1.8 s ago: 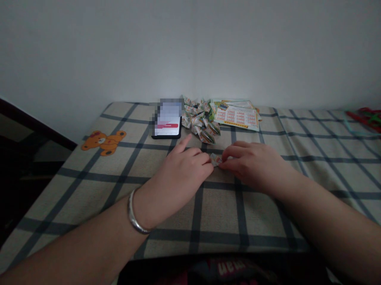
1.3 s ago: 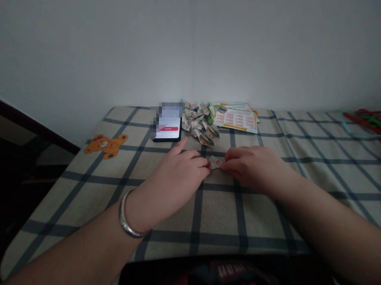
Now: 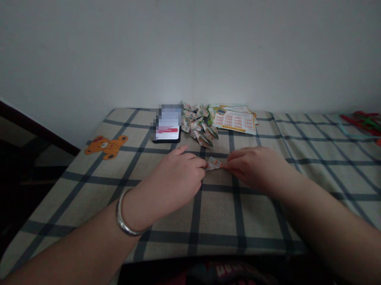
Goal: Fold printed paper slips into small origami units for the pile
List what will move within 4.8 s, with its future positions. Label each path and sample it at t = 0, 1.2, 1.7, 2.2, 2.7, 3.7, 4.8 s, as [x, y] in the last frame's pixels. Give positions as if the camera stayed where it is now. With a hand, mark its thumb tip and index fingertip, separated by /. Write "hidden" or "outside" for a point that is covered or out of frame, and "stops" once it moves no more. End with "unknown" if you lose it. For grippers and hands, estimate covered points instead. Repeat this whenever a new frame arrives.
folded paper origami boat: [214, 164] [212, 163] [213, 163] [213, 156] stops
left hand: [201, 178]/[204, 177] [204, 169]/[206, 167] [207, 161]/[211, 160] [208, 158]/[214, 149] [207, 156]/[217, 147] [212, 163]/[217, 149] [209, 154]/[213, 148]
right hand: [233, 168]/[230, 172] [222, 165]/[221, 165] [222, 166]/[216, 165] [217, 161]/[214, 161] [216, 157]/[218, 159] [219, 159]/[218, 156] [224, 158]/[214, 152]

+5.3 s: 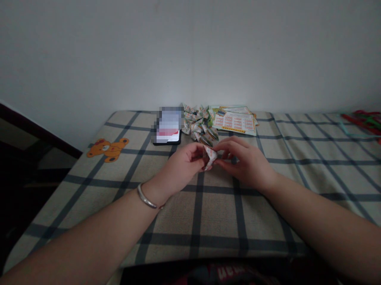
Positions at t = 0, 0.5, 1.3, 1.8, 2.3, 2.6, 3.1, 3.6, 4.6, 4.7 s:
left hand: [211, 159]/[213, 154] [209, 163]/[212, 140] [216, 168]/[215, 142] [213, 163]/[215, 149] [212, 161]/[215, 154] [212, 161]/[213, 158] [206, 162]/[207, 164] [208, 161]/[208, 164] [210, 163]/[206, 169] [210, 163]/[205, 168]
right hand: [217, 162]/[213, 152] [214, 165]/[206, 157] [215, 168]/[215, 161] [217, 165]/[219, 160] [214, 163]/[213, 159] [216, 162]/[214, 162] [215, 164]/[214, 164] [214, 165]/[224, 172] [216, 164]/[221, 168] [215, 162]/[221, 164]

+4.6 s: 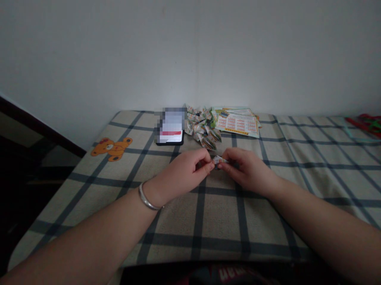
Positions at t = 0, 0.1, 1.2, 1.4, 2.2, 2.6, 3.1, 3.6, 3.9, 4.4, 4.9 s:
folded paper origami boat: [218, 160] [218, 159] [216, 164] [216, 164] [214, 167] [214, 164] [215, 165] [216, 162] [216, 160] [218, 159] [218, 165]
left hand: [213, 164]/[209, 170] [213, 165]/[208, 169] [211, 165]/[213, 165] [211, 164]/[213, 165] [205, 169]/[209, 171] [205, 169]/[207, 170] [211, 166]/[214, 168] [210, 164]/[208, 167] [207, 159]/[209, 151] [206, 157]/[212, 152] [211, 164]/[214, 159]
right hand: [219, 165]/[224, 169] [218, 163]/[224, 166] [217, 167]/[218, 166] [217, 167]/[218, 166] [219, 170]/[217, 170] [221, 169]/[219, 168] [220, 168]/[219, 168] [223, 161]/[224, 160] [226, 159]/[227, 158] [230, 158]/[227, 154] [229, 162]/[219, 162]

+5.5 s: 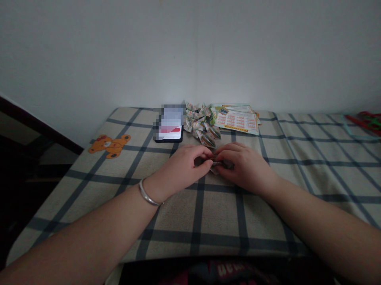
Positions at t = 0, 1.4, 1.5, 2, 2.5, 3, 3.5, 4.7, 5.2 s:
left hand: [211, 162]/[214, 159] [204, 161]/[213, 163] [206, 163]/[212, 163] [213, 168]/[206, 163] [212, 161]/[205, 158] [216, 166]/[214, 160] [215, 167]/[207, 170] [211, 161]/[214, 161] [209, 159]/[213, 160]
right hand: [215, 167]/[215, 165] [216, 174]/[223, 167] [217, 176]/[223, 167] [217, 170]/[223, 165] [218, 161]/[222, 162] [218, 163]/[222, 164] [217, 164]/[224, 165] stops

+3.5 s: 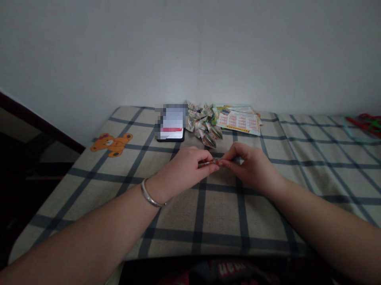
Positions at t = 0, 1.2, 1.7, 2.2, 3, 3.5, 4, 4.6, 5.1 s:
folded paper origami boat: [217, 162] [218, 160] [218, 159] [216, 157] [215, 154] [214, 157] [214, 162] [214, 157] [214, 154]
left hand: [217, 167]/[209, 170] [213, 161]/[216, 161] [212, 159]/[215, 160] [206, 156]/[208, 159] [200, 152]/[198, 156] [211, 165]/[207, 160] [212, 167]/[211, 164] [206, 158]/[204, 159] [198, 151]/[198, 154]
right hand: [220, 163]/[226, 165] [218, 166]/[225, 166] [219, 164]/[226, 167] [222, 162]/[230, 167] [227, 154]/[235, 162] [223, 159]/[226, 163] [219, 166]/[218, 165] [224, 161]/[225, 162] [226, 157]/[228, 160]

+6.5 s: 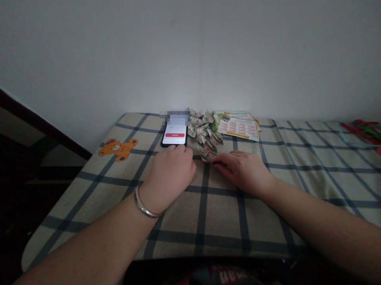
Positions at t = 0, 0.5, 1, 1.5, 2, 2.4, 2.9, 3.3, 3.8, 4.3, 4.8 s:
folded paper origami boat: [208, 157] [199, 145] [197, 142] stops
printed paper slip with yellow border: [239, 129] [239, 129] [239, 129] [237, 126] [238, 124] [238, 123] [242, 132] [238, 146] [238, 157] [234, 168] [231, 168]
left hand: [191, 160]/[186, 163] [190, 161]/[186, 161] [193, 160]/[188, 161] [197, 162]/[190, 163] [197, 163]/[190, 163] [196, 163]/[190, 162] [198, 166]/[193, 163] [198, 164]/[194, 161] [203, 166]/[201, 158] [212, 173]/[212, 175] [207, 177]/[206, 178]
right hand: [218, 164]/[215, 162] [207, 153]/[208, 157] [208, 143]/[206, 138] [238, 137]/[237, 134] [243, 132]/[240, 132] [245, 129]/[246, 131] [252, 139]/[252, 140] [244, 154]/[246, 156] [244, 169]/[244, 170] [236, 182]/[235, 184] [257, 180]/[250, 179]

